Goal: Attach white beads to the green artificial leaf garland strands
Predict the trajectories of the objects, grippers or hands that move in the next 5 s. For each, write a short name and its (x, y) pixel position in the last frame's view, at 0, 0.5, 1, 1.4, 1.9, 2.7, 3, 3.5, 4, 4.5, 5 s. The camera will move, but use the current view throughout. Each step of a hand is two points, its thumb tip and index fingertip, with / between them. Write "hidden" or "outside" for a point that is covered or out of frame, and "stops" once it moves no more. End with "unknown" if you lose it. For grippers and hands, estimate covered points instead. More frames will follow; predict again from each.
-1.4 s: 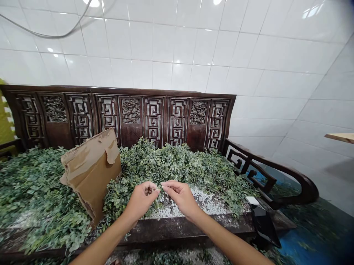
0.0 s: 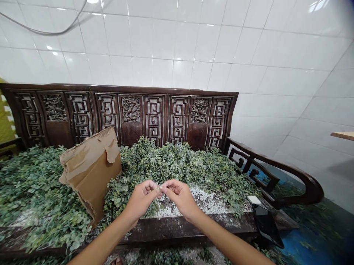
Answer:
left hand: (161, 190)/(159, 193) (160, 192)/(158, 195) (162, 191)/(159, 195) (154, 178)/(153, 186) (161, 187)/(158, 191) (159, 189)/(158, 192) (160, 192)/(161, 195) (159, 187)/(159, 194) (158, 186)/(159, 190) stops
right hand: (161, 188)/(161, 188) (162, 190)/(161, 190) (163, 191)/(160, 192) (170, 185)/(170, 179) (168, 182)/(169, 186) (160, 190)/(161, 191) (161, 191)/(161, 190) (161, 190)/(159, 189) (160, 187)/(159, 189) stops

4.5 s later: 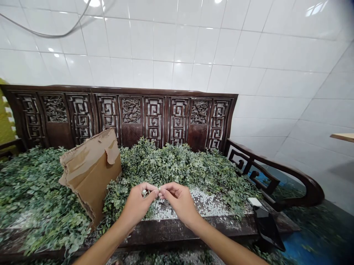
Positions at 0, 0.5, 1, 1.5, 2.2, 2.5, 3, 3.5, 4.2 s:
small white bead: hidden hidden hidden hidden (158, 184) (157, 187) (160, 187) (157, 192) (156, 194)
left hand: (158, 188)/(160, 194) (158, 188)/(159, 192) (158, 189)/(159, 194) (157, 187)/(151, 182) (158, 187)/(155, 190) (160, 193)/(158, 193) (157, 194)/(156, 201) (155, 196)/(151, 203) (156, 198)/(149, 202)
right hand: (160, 189)/(160, 191) (160, 189)/(158, 190) (160, 191)/(156, 191) (170, 209)/(167, 206) (164, 183)/(160, 186) (159, 188)/(157, 190) (160, 187)/(159, 190) (159, 190)/(157, 194) (159, 193)/(156, 196)

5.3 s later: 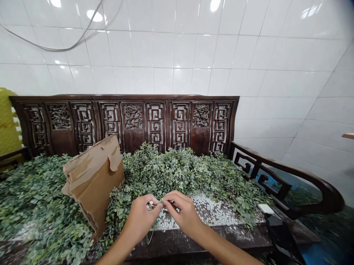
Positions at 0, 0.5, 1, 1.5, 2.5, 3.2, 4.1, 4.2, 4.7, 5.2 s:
left hand: (161, 202)/(161, 211) (161, 203)/(159, 213) (160, 204)/(158, 214) (160, 205)/(158, 213) (160, 207)/(161, 209) (161, 200)/(160, 209) (160, 203)/(154, 210) stops
right hand: (166, 202)/(162, 203) (165, 202)/(161, 203) (165, 204)/(160, 207) (166, 203)/(161, 206) (164, 207)/(163, 211) (165, 200)/(162, 201) (163, 201)/(161, 203) (164, 201)/(161, 204) (163, 203)/(160, 205) (163, 204)/(160, 207)

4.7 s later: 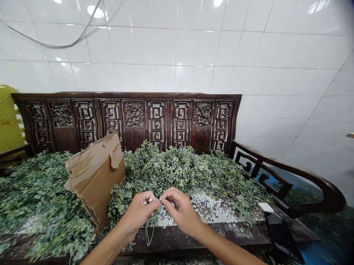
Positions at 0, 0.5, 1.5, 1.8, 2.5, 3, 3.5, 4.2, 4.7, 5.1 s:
green artificial leaf garland strand: (150, 211) (150, 211) (150, 212) (150, 211) (153, 214) (158, 219) (132, 228) hidden hidden hidden
small white bead: (160, 199) (160, 201) (160, 201) (159, 201) (162, 207) hidden hidden hidden hidden hidden
left hand: (159, 202)/(154, 208) (159, 203)/(155, 209) (158, 205)/(154, 209) (159, 205)/(155, 209) (165, 209)/(160, 212) (165, 228)/(166, 216) (139, 228)/(136, 223) (152, 209)/(152, 206) (148, 187)/(150, 190) (153, 183)/(152, 191)
right hand: (163, 200)/(161, 202) (164, 201)/(161, 204) (162, 201)/(160, 205) (162, 201)/(160, 205) (165, 212)/(159, 207) (173, 225)/(169, 222) outside (163, 225)/(163, 225) (173, 218)/(170, 217) (175, 210)/(172, 211)

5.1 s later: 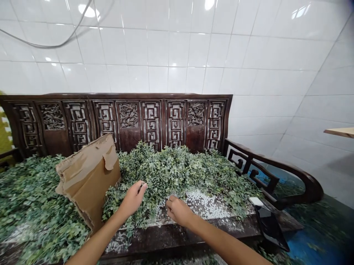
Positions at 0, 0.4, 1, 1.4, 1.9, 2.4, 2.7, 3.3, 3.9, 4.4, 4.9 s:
green artificial leaf garland strand: (141, 206) (147, 207) (154, 213) (154, 215) (154, 217) (153, 217) (153, 217) (154, 214) (156, 214) (145, 204) (145, 205)
small white bead: hidden (165, 191) (158, 193) (157, 194) (156, 196) (156, 197) (155, 196) (156, 195) (156, 195) hidden hidden
left hand: (147, 183)/(147, 191) (153, 188)/(153, 196) (158, 192)/(154, 204) (157, 192)/(152, 204) (156, 194)/(150, 204) (156, 195)/(150, 204) (156, 193)/(152, 204) (158, 192)/(152, 203) (158, 192)/(152, 204) (160, 203)/(151, 195) (158, 209)/(156, 196)
right hand: (170, 209)/(167, 210) (166, 194)/(163, 193) (161, 195)/(157, 194) (159, 196)/(156, 195) (158, 196)/(156, 197) (158, 197)/(156, 198) (157, 196)/(156, 199) (157, 195)/(156, 197) (158, 195)/(156, 198) (173, 215)/(171, 214) (171, 210)/(168, 211)

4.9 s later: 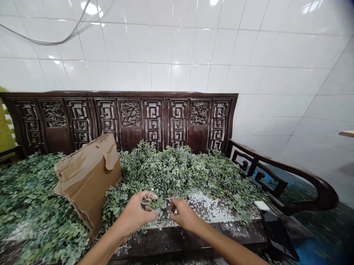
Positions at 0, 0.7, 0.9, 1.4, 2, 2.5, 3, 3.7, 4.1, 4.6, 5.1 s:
small white bead: hidden (162, 197) (166, 195) (163, 194) (161, 194) (160, 195) (158, 196) (153, 197) hidden hidden hidden
left hand: (159, 213)/(157, 199) (166, 207)/(166, 203) (162, 197)/(163, 194) (159, 196)/(159, 197) (161, 198)/(162, 209) (159, 198)/(158, 209) (157, 199)/(154, 210) (154, 197)/(151, 208) (157, 197)/(150, 195) (163, 206)/(161, 206) (159, 197)/(158, 202)
right hand: (172, 213)/(170, 213) (164, 196)/(165, 197) (166, 194)/(166, 192) (164, 194)/(162, 194) (162, 193)/(161, 198) (160, 193)/(159, 199) (158, 194)/(158, 201) (155, 197)/(153, 199) (163, 189)/(163, 189) (160, 193)/(159, 194) (161, 193)/(159, 192)

